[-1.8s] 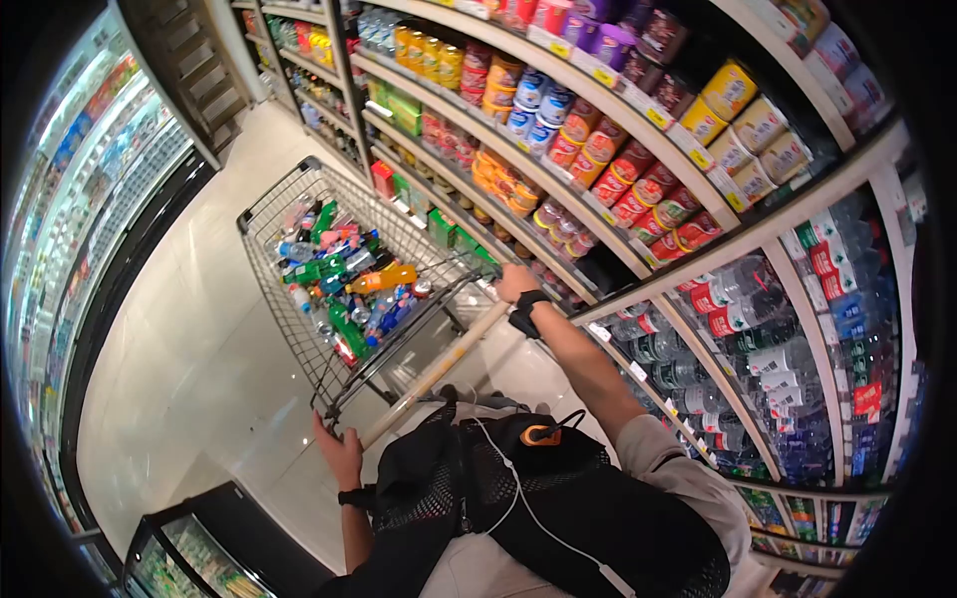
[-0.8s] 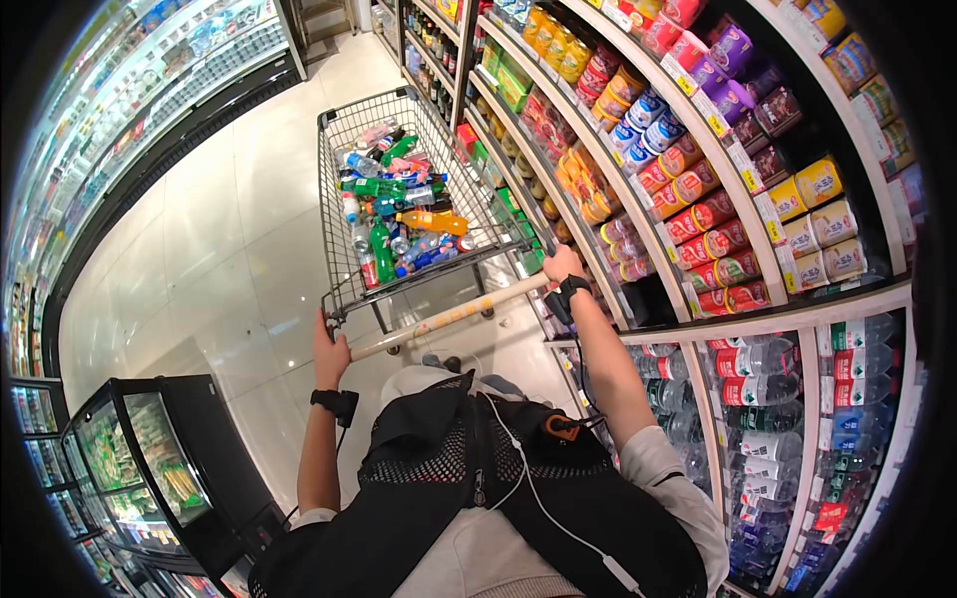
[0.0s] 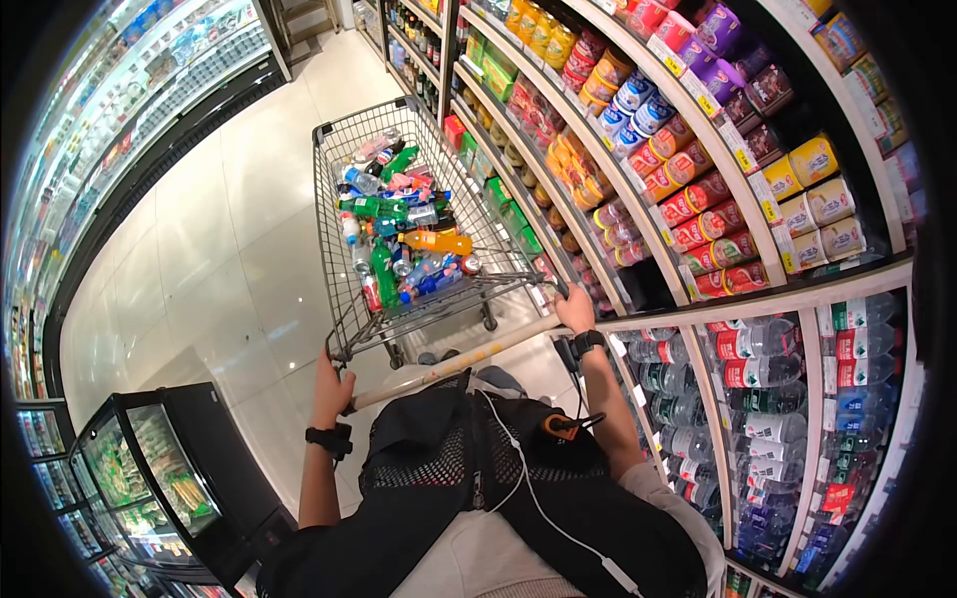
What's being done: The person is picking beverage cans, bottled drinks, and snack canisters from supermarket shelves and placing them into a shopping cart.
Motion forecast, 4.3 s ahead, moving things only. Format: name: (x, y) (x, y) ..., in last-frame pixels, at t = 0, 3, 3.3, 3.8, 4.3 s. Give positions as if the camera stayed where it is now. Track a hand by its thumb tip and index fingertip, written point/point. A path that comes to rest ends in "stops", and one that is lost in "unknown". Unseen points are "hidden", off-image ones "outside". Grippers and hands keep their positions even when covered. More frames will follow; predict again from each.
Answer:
wire shopping cart: (413, 239) (437, 224) (451, 172) (427, 128) (387, 141)
pink-red porridge can: (407, 181) (407, 181) (407, 181) (401, 147) (349, 110)
left hand: (347, 372)/(322, 343) (297, 36)/(309, 40) (413, 137)/(407, 132) (397, 152)/(389, 140) (355, 116)/(347, 107)
right hand: (557, 295)/(560, 290) (568, 289)/(576, 284) (561, 269)/(566, 268) (529, 224)/(534, 217) (520, 214)/(525, 214)

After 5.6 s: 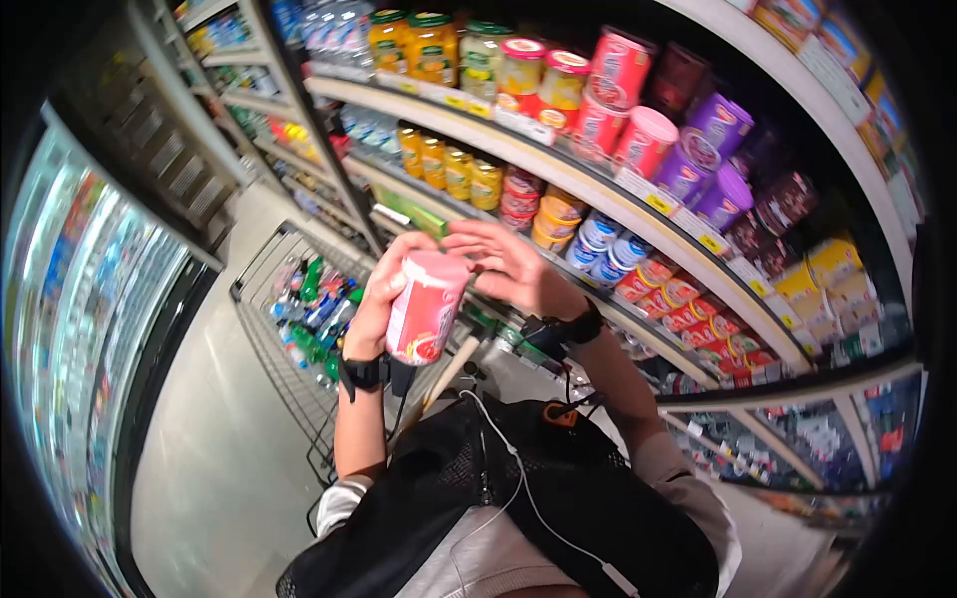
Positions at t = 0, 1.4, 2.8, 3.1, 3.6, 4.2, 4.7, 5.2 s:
wire shopping cart: (321, 321) (281, 299) (288, 317) (290, 323) (297, 326) (317, 350) (335, 364) (364, 378)
pink-red porridge can: (426, 306) (643, 80) (651, 82) stops
left hand: (402, 274)/(430, 247) (323, 402)/(326, 397) (343, 411)/(345, 405) (358, 421)/(358, 411) (351, 424)/(354, 415) (343, 469)/(333, 463) (357, 486)/(354, 489) (398, 508)/(406, 524)
right hand: (474, 288)/(457, 226) (644, 73)/(660, 47) (462, 266)/(461, 248) (430, 325)/(423, 297) (426, 325)/(430, 297) (450, 345)/(449, 315) (457, 372)/(449, 364) (628, 542)/(626, 541)

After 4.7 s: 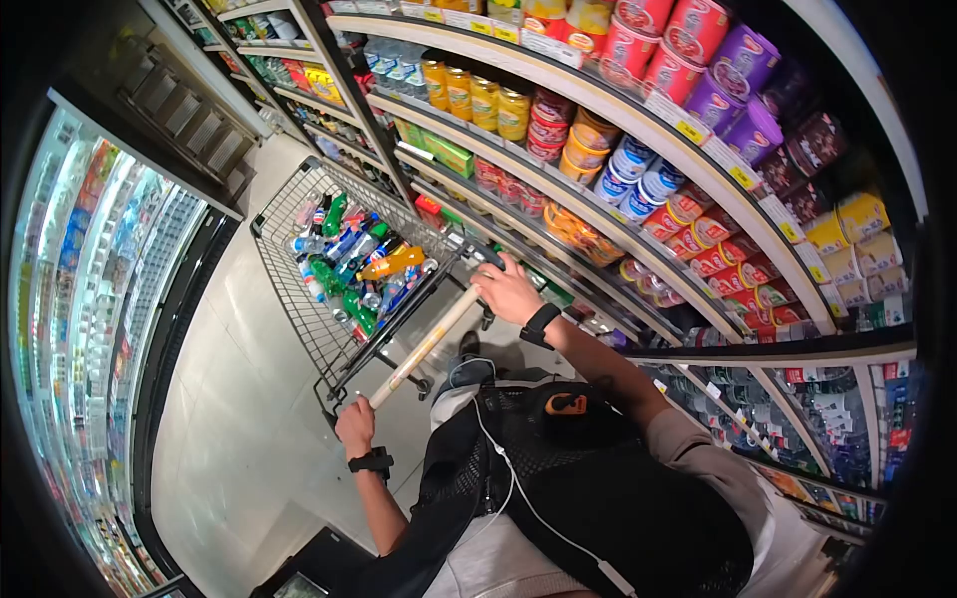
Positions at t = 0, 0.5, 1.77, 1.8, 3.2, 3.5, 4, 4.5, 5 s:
wire shopping cart: (359, 274) (388, 293) (408, 312) (409, 312) (400, 306) (407, 299) (397, 296) (388, 288) (359, 274)
left hand: (364, 403)/(360, 407) (402, 430)/(407, 449) (432, 445)/(441, 464) (432, 444)/(441, 463) (417, 440)/(424, 458) (422, 438)/(426, 455) (420, 439)/(428, 456) (407, 433)/(416, 451) (377, 419)/(384, 435)
right hand: (482, 292)/(475, 283) (654, 454)/(652, 453) (553, 297)/(550, 281) (555, 297)/(551, 280) (669, 513)/(684, 505) (652, 511)/(663, 502) (535, 281)/(541, 253) (532, 290)/(530, 275) (501, 278)/(500, 262)

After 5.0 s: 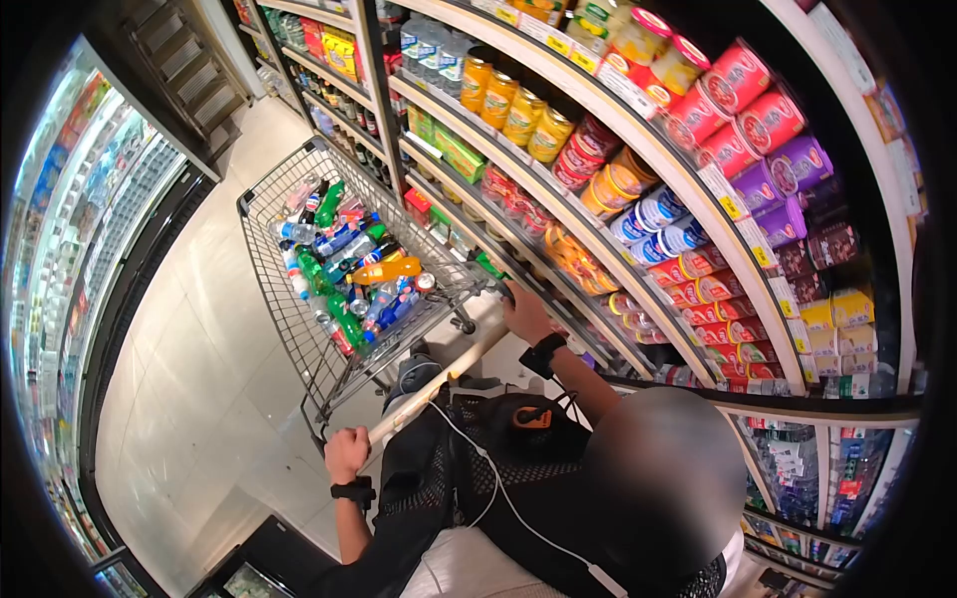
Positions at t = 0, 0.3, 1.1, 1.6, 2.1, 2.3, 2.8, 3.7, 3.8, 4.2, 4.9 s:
wire shopping cart: (356, 272) (338, 275) (336, 258) (338, 267) (330, 238) (324, 237) (311, 209) (283, 161) (279, 158) (254, 151) (278, 104)
left hand: (359, 430)/(363, 446) (347, 420)/(348, 434) (354, 404)/(355, 415) (311, 443)/(300, 431) (253, 302)/(259, 278) (288, 368)/(276, 344) (284, 371)/(256, 342) (245, 303)/(244, 300) (239, 298)/(241, 295) (222, 271)/(227, 273) (216, 224)/(217, 229)
right hand: (505, 299)/(506, 282) (497, 292)/(498, 272) (510, 289)/(508, 271) (501, 281)/(501, 262) (487, 262)/(487, 242) (482, 256)/(480, 235) (461, 222)/(460, 209) (400, 159)/(403, 147) (399, 155)/(399, 146) (377, 134)/(376, 124) (371, 117)/(377, 111)

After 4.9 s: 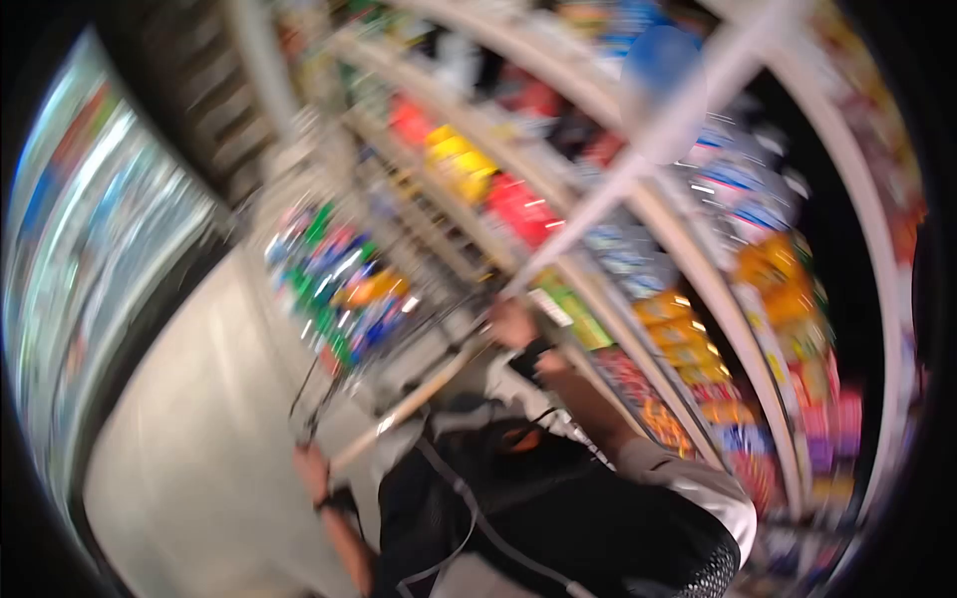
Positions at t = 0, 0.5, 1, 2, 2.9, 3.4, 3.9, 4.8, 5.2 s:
wire shopping cart: (351, 292) (372, 368) (395, 436) (550, 494) (608, 500) (590, 471) (540, 452) (550, 450) (597, 474)
purple porridge can: hidden hidden hidden hidden (510, 411) (510, 411) (510, 411) (499, 392) (633, 449)

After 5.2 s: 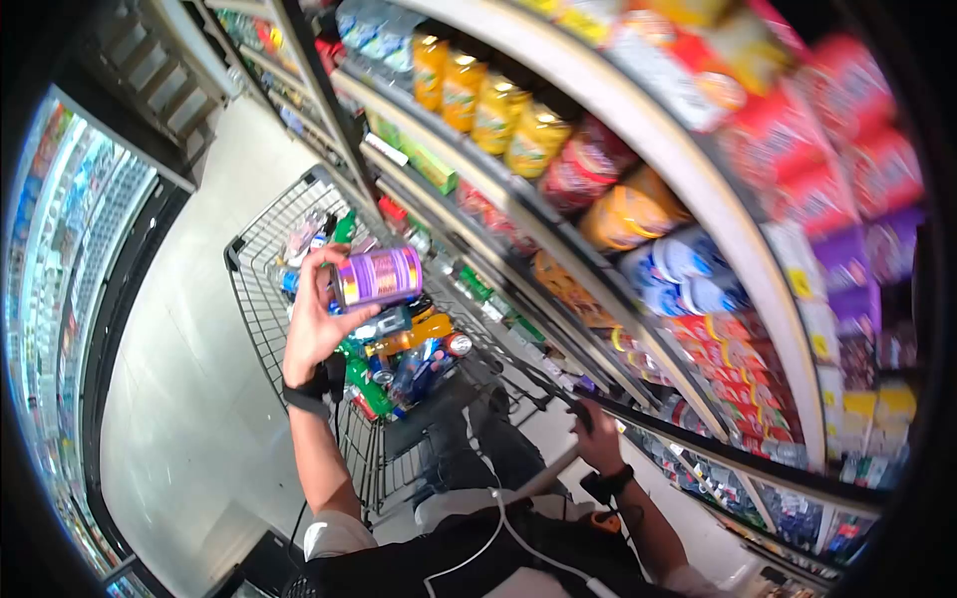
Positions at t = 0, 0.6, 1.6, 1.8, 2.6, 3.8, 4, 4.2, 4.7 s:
wire shopping cart: (374, 336) (417, 434) (417, 434) (417, 434) (417, 434) (417, 434) (391, 375) (421, 270) (439, 254)
purple porridge can: (378, 277) (784, 435) (899, 356) (890, 279) (877, 257) stops
left hand: (374, 312)/(341, 260) (739, 407)/(729, 370) (728, 430)/(728, 415) (693, 434)/(703, 427) (672, 442)/(678, 432) (464, 421)/(456, 409) (385, 323)/(377, 318) (383, 255)/(381, 250) (363, 237)/(350, 230)
right hand: (574, 420)/(572, 402) (772, 475)/(820, 415) unknown

